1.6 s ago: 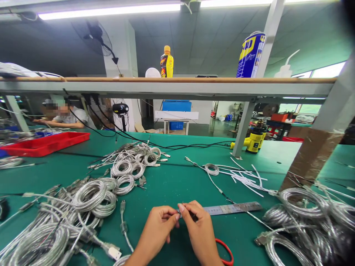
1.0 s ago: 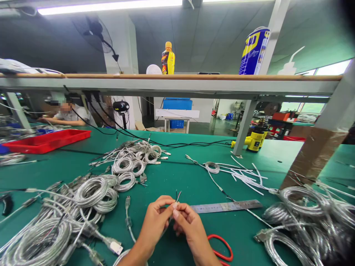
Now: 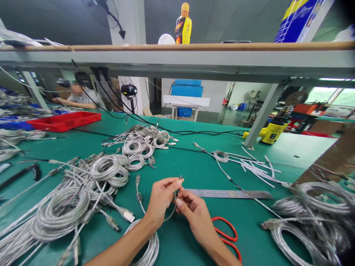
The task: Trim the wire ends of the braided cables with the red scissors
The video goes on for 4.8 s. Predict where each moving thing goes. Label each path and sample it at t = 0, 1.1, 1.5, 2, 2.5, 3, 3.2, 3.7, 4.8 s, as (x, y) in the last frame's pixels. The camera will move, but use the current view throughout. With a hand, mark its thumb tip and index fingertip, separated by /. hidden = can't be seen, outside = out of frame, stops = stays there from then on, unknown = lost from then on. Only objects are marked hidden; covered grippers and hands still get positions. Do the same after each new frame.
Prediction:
coiled silver braided cable: (175, 199) (175, 200) (181, 191) (185, 189) (186, 191) (187, 192) (187, 192) (187, 190) (179, 193)
left hand: (182, 180)/(184, 183) (181, 182)/(183, 181) (186, 184)/(187, 182) (188, 188)/(189, 195) (189, 193)/(187, 197) (189, 196)/(188, 201) (190, 196)/(188, 201) (190, 194)/(189, 198) (184, 183)/(186, 188)
right hand: (178, 200)/(175, 199) (174, 201)/(171, 200) (180, 195)/(178, 193) (189, 188)/(188, 192) (189, 185)/(189, 190) (190, 186)/(190, 191) (190, 185)/(189, 190) (191, 181)/(190, 188) (181, 193)/(178, 189)

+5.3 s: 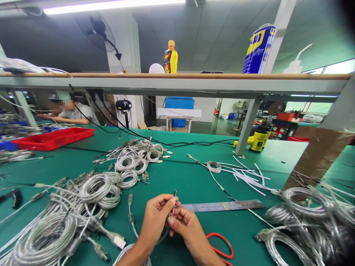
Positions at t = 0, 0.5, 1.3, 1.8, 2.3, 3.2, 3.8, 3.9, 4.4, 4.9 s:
coiled silver braided cable: (170, 213) (168, 215) (172, 214) (177, 206) (178, 206) (181, 208) (183, 209) (182, 208) (178, 204) (174, 202)
left hand: (176, 198)/(178, 201) (175, 196)/(177, 197) (181, 202)/(182, 207) (181, 204)/(179, 210) (182, 206)/(178, 211) (183, 214)/(182, 216) (183, 217)/(184, 217) (183, 215)/(182, 216) (180, 204)/(183, 208) (177, 200)/(179, 201)
right hand: (169, 219)/(168, 216) (168, 225)/(168, 226) (172, 211)/(170, 213) (181, 204)/(180, 212) (181, 202)/(181, 209) (183, 199)/(183, 207) (184, 197)/(184, 205) (184, 196)/(184, 203) (185, 197)/(184, 198) (178, 202)/(173, 199)

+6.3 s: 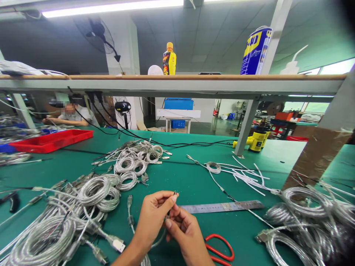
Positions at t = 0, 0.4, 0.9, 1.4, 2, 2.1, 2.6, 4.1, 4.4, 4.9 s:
red scissors: (219, 250) (219, 250) (219, 250) (219, 250) (219, 250) (219, 250) (219, 250) (191, 221) stops
coiled silver braided cable: (168, 214) (168, 215) (169, 215) (180, 201) (179, 201) (180, 200) (180, 203) (168, 220) stops
left hand: (177, 195)/(180, 198) (176, 195)/(180, 195) (178, 195)/(181, 196) (182, 199)/(186, 205) (181, 201)/(188, 205) (181, 201)/(188, 204) (182, 200)/(187, 206) (179, 198)/(181, 206) stops
right hand: (167, 220)/(167, 217) (167, 222)/(169, 221) (168, 221)/(167, 219) (184, 202)/(177, 195) (183, 198)/(183, 204) (186, 193)/(185, 199) (189, 189)/(187, 192) (179, 217)/(191, 224) (180, 218)/(193, 225) (180, 217)/(193, 227)

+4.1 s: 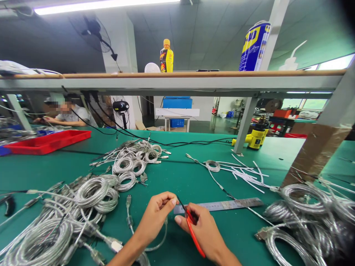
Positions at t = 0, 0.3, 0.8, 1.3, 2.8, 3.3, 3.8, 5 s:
red scissors: (190, 221) (192, 222) (192, 222) (190, 221) hidden hidden hidden (203, 225)
coiled silver braided cable: (166, 220) (167, 221) (167, 221) (166, 221) (158, 219) (163, 222) (167, 224) (107, 131)
left hand: (178, 198)/(180, 206) (179, 199)/(181, 207) (178, 198)/(179, 207) (177, 198)/(180, 207) (161, 190)/(165, 196) unknown

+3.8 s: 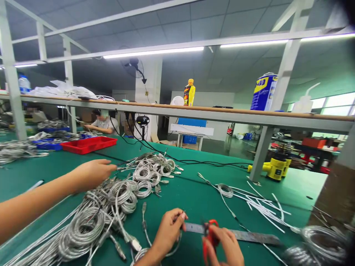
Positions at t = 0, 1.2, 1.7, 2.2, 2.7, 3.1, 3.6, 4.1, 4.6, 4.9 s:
red scissors: hidden (211, 235) (206, 241) (204, 243) (203, 242) (207, 240) (209, 232) stops
coiled silver braided cable: (180, 235) (147, 146) hidden hidden hidden hidden hidden hidden hidden hidden
coiled silver braided cable: hidden hidden hidden hidden (146, 233) (194, 227) (197, 241) (192, 241) (193, 247) (192, 249)
left hand: (183, 208)/(182, 213) (140, 130)/(141, 134) (127, 192)/(130, 194) unknown

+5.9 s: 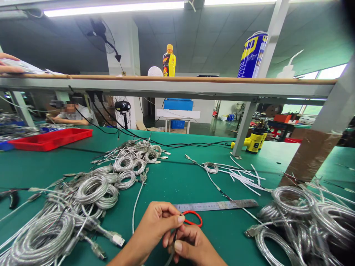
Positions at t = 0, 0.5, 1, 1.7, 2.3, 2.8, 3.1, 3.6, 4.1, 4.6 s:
red scissors: (192, 219) (192, 219) (192, 219) (191, 220) (188, 228) (188, 229) (188, 230) (188, 233) (200, 233) (202, 251)
coiled silver braided cable: (175, 238) (174, 237) (173, 236) (160, 231) (162, 224) (161, 225) (161, 224) (161, 226) (160, 229) (170, 236)
left hand: (186, 216)/(184, 223) (183, 212)/(184, 218) (183, 212)/(183, 219) (178, 208)/(179, 216) (178, 208)/(179, 215) (178, 211)/(179, 219) (178, 212)/(179, 221) (178, 214)/(179, 223) (175, 208)/(180, 210) (180, 219)/(178, 223)
right hand: (179, 245)/(167, 248) (177, 236)/(169, 233) (176, 236)/(171, 237) (194, 220)/(192, 224) (178, 227)/(190, 235) (177, 228)/(190, 237) (177, 231)/(192, 240) (182, 226)/(194, 244) (205, 229)/(204, 231) (182, 209)/(179, 225)

